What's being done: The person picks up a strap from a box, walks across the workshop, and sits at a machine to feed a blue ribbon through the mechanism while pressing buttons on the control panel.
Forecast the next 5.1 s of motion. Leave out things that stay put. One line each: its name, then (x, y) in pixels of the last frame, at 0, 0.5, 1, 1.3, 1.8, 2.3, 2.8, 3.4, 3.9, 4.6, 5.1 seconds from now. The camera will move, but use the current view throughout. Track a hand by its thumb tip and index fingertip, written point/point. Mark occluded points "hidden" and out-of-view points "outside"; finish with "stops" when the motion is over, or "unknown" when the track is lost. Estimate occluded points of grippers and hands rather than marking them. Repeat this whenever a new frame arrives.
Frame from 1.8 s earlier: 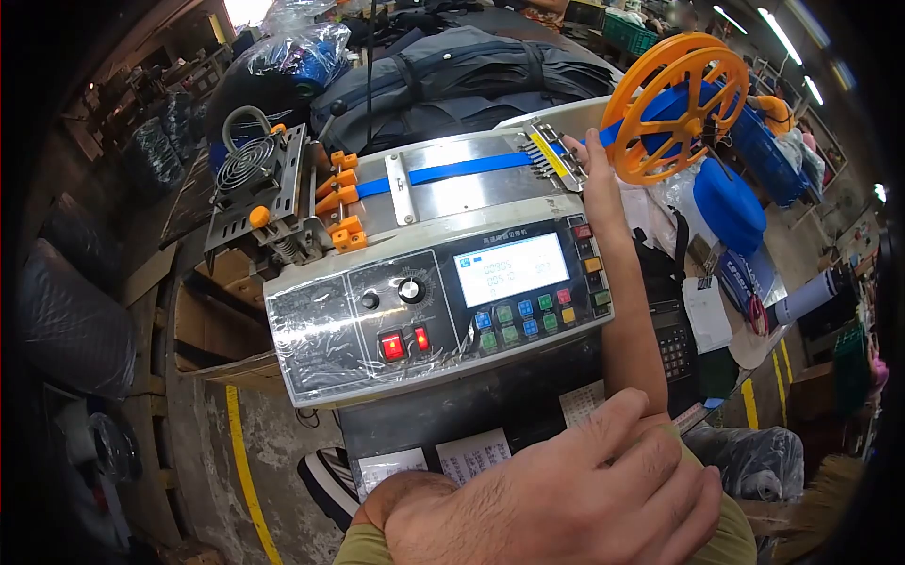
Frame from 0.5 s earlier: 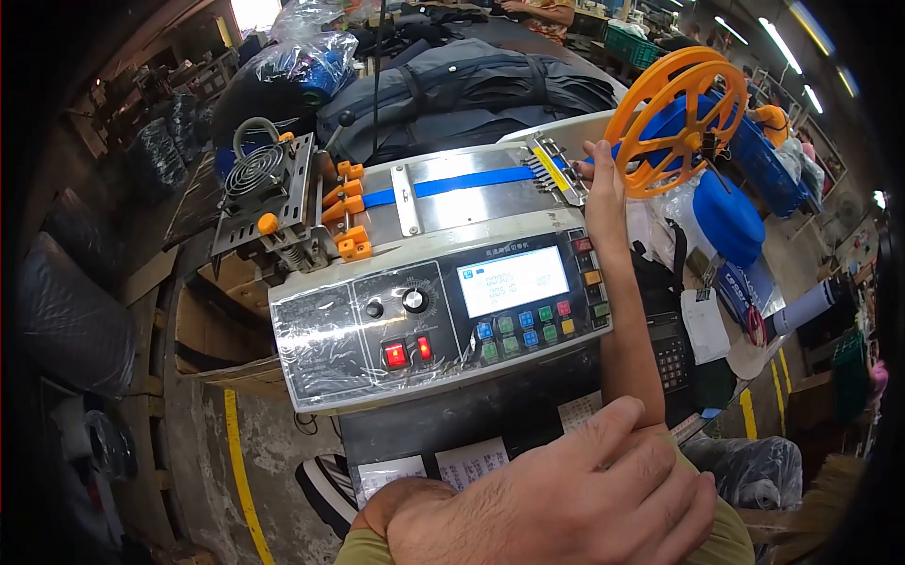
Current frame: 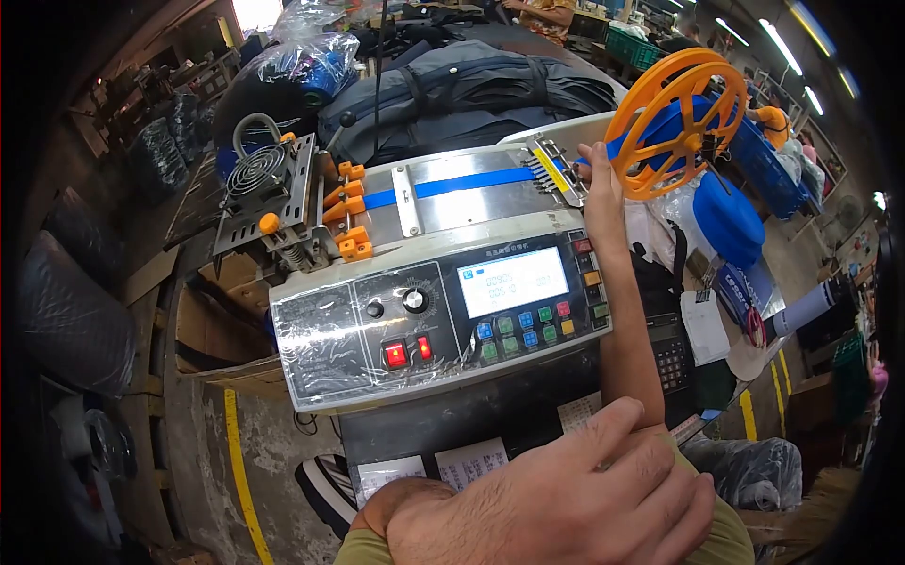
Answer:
left hand: (673, 485)/(676, 482) (672, 487)/(677, 486) (650, 511)/(684, 473) (667, 493)/(681, 480) (663, 494)/(677, 480) (649, 510)/(683, 474) (677, 482)/(682, 479) (668, 495)/(681, 480) (652, 510)/(684, 475) (650, 509)/(683, 473) (671, 485)/(678, 480)

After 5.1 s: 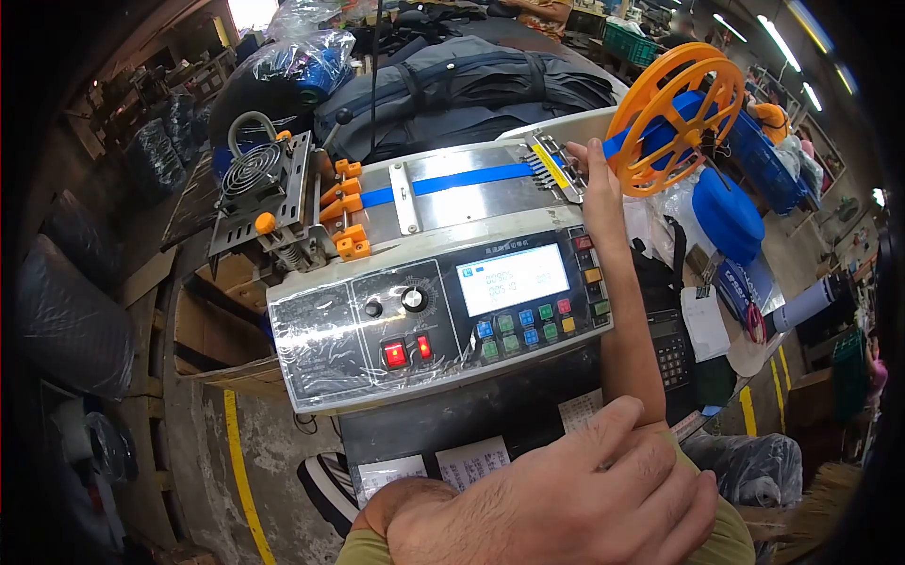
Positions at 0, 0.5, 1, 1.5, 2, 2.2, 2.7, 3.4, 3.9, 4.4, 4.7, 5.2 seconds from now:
left hand: (674, 485)/(682, 481) (673, 485)/(679, 481) (675, 487)/(680, 483) (672, 493)/(683, 479) (674, 484)/(679, 480) (674, 486)/(680, 482) (663, 503)/(684, 476) (672, 486)/(680, 482) (655, 512)/(684, 475) (675, 484)/(681, 482) stops

